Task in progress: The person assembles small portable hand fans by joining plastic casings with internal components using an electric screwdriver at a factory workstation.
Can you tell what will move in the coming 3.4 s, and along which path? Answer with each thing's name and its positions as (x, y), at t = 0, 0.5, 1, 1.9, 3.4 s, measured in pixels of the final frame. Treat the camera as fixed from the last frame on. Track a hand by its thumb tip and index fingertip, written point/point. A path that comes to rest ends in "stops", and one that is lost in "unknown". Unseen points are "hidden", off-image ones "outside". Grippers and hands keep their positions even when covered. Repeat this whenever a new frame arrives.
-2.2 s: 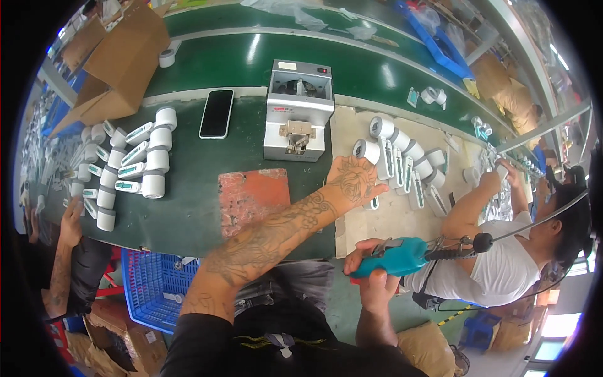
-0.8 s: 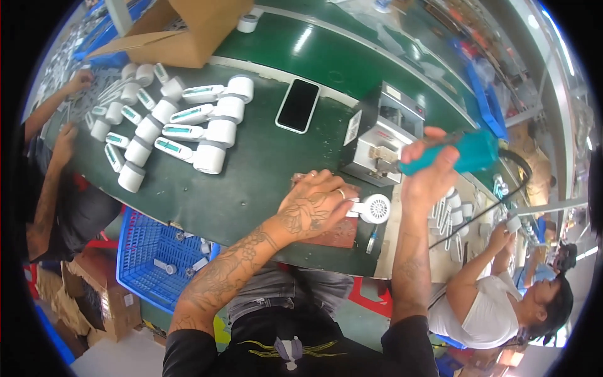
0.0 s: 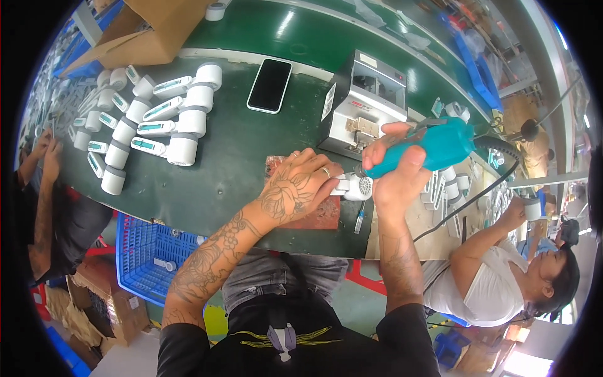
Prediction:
teal electric screwdriver: (426, 148) (409, 147) (435, 129) (413, 167) (369, 221)
white hand fan: (345, 187) (342, 187) (345, 186) (342, 187) (77, 174)
left hand: (331, 183)/(339, 172) (332, 184)/(334, 175) (329, 183)/(335, 174) (329, 184)/(337, 173) (78, 180)/(76, 172)
right hand: (419, 150)/(386, 129) (398, 149)/(373, 145) (427, 117)/(397, 112) (405, 168)/(376, 153) (425, 213)/(388, 194)

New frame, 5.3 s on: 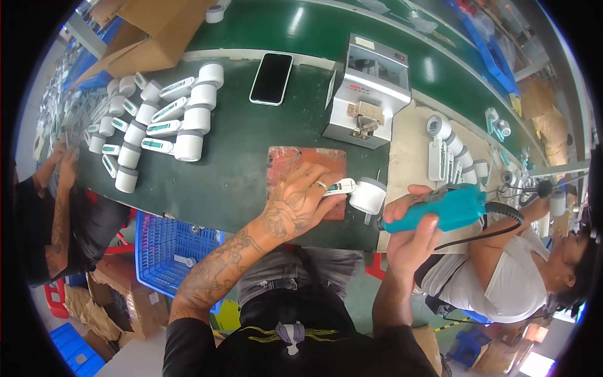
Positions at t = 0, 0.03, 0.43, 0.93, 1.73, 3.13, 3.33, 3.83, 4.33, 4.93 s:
teal electric screwdriver: (438, 210) (440, 210) (449, 129) (421, 88) (416, 139) (425, 149) (432, 155) (420, 155) (390, 223) (391, 211)
white hand fan: (351, 190) (350, 190) (350, 185) (350, 180) (347, 181) (345, 174) (346, 174) (335, 168) (348, 171) (81, 235)
left hand: (338, 198)/(338, 178) (338, 198)/(338, 178) (341, 181)/(339, 168) (341, 178)/(343, 168) (342, 178)/(341, 170) (341, 182)/(339, 164) (341, 183)/(339, 165) (335, 181)/(334, 159) (344, 191)/(336, 171) (106, 213)/(128, 215)
right hand: (430, 219)/(410, 187) (436, 215)/(412, 183) (450, 124)/(411, 102) (405, 80)/(388, 87) (401, 137)/(380, 139) (412, 149)/(385, 136) (422, 155)/(391, 140) (402, 156)/(382, 154) (478, 226)/(437, 198) (415, 217)/(363, 195)

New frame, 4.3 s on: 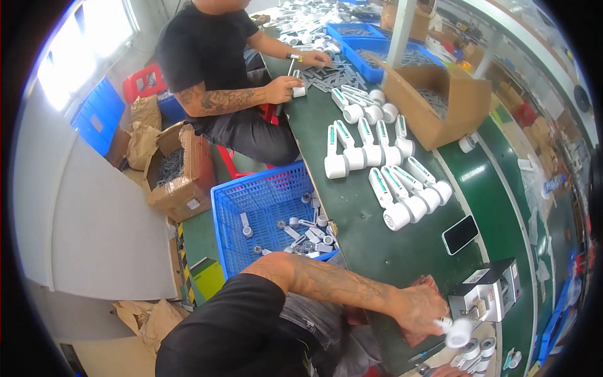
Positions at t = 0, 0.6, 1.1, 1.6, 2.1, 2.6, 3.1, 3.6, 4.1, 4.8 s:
teal electric screwdriver: (429, 371) (450, 364) (444, 362) (440, 363) (436, 365) outside outside outside (486, 367) (507, 326)
white hand fan: (448, 328) (312, 160) (293, 155) (294, 150) (313, 118) (345, 131) (401, 160) stops
white hand fan: hidden hidden hidden hidden hidden hidden (455, 355) (449, 343) (436, 333) (438, 328)
left hand: (426, 334)/(433, 320) (309, 161)/(320, 187) (286, 155)/(298, 182) (292, 159)/(303, 170) (293, 111)/(302, 103) (381, 135)/(391, 123) (446, 369)/(450, 357) (433, 345)/(447, 334) (428, 331)/(437, 325) (437, 320)/(443, 317)
right hand: outside (458, 374)/(445, 346) (450, 368)/(438, 342) (444, 370)/(434, 342) (435, 373)/(430, 347) outside/(420, 362) outside outside (487, 371)/(481, 338) (510, 319)/(497, 309)

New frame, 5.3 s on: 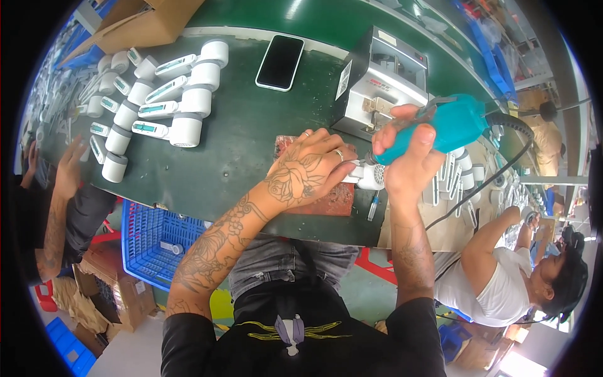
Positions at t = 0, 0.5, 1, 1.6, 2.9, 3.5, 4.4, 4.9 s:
teal electric screwdriver: (436, 129) (428, 124) (457, 108) (451, 148) (445, 241) (430, 250) (458, 272) (448, 253)
white hand fan: (357, 174) (355, 174) (356, 171) (360, 169) (135, 142) (77, 142) stops
white hand fan: hidden hidden hidden hidden hidden hidden (428, 179) (411, 177)
left hand: (348, 168)/(351, 157) (347, 166)/(351, 154) (340, 165)/(350, 155) (346, 170)/(354, 153) (121, 165)/(119, 147) (100, 107)/(97, 88) (417, 181)/(417, 166) (384, 193)/(399, 167)
right hand: (433, 126)/(397, 110) (416, 120)/(388, 123) (454, 94)/(422, 85) (450, 145)/(411, 124) (463, 252)/(425, 216) (438, 263)/(405, 221) (451, 290)/(433, 249) (439, 270)/(419, 231)

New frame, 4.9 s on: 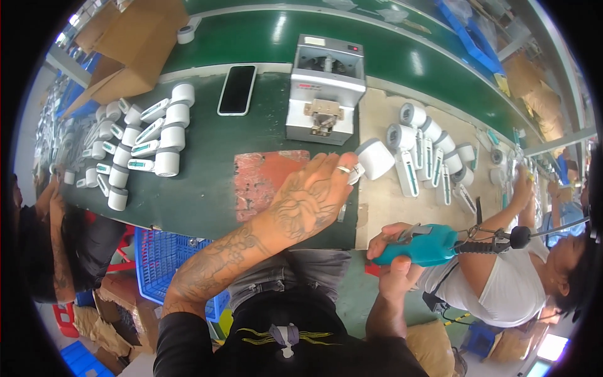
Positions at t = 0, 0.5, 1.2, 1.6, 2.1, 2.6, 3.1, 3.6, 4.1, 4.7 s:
teal electric screwdriver: (419, 245) (414, 167) (377, 105) (356, 113) (376, 102) (373, 85) (360, 131) (371, 137) (401, 227) (389, 189)
white hand fan: (360, 169) (312, 179) (307, 169) (303, 172) (307, 169) (309, 169) (299, 170) (303, 177) (124, 184) (96, 225)
left hand: (344, 192)/(353, 162) (303, 185)/(308, 168) (304, 172)/(308, 158) (303, 172)/(305, 162) (301, 173)/(306, 159) (303, 171)/(308, 157) (295, 173)/(300, 158) (311, 174)/(306, 167) (134, 197)/(121, 188) (191, 204)/(180, 181)
right hand: (404, 265)/(388, 225) (431, 176)/(374, 151) (358, 93)/(340, 97) (338, 110)/(326, 114) (360, 89)/(342, 96) (349, 74)/(341, 81) (344, 137)/(326, 128) (370, 131)/(349, 130) (436, 236)/(395, 202) (388, 192)/(380, 160)

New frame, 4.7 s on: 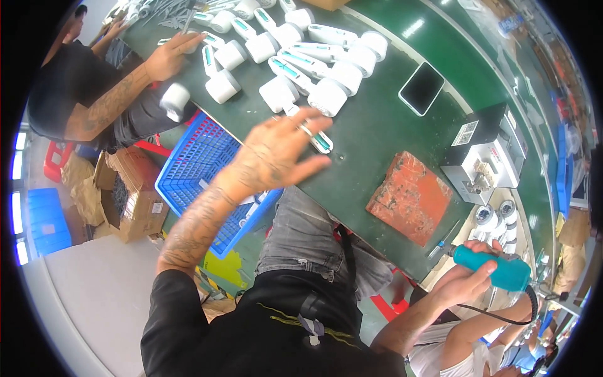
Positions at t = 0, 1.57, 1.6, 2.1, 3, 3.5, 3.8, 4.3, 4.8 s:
teal electric screwdriver: (494, 267) (505, 211) stops
white hand fan: (292, 109) (312, 148) (310, 149) (308, 150) (317, 174) (315, 177) (318, 174) (320, 163) (311, 160)
left hand: (317, 156)/(325, 126) (319, 205)/(324, 183) (319, 204)/(324, 183) (320, 204)/(322, 184) (319, 199)/(320, 174) (313, 195)/(316, 174) (317, 198)/(318, 173) (317, 201)/(299, 153) (303, 195)/(288, 183)
right hand: (494, 269)/(494, 239) (337, 209)/(331, 197) (336, 209)/(331, 198) (331, 200)/(333, 196) (326, 186)/(326, 182) (327, 184)/(327, 182) (323, 181)/(324, 175) (322, 180)/(325, 176) (323, 181)/(304, 159)

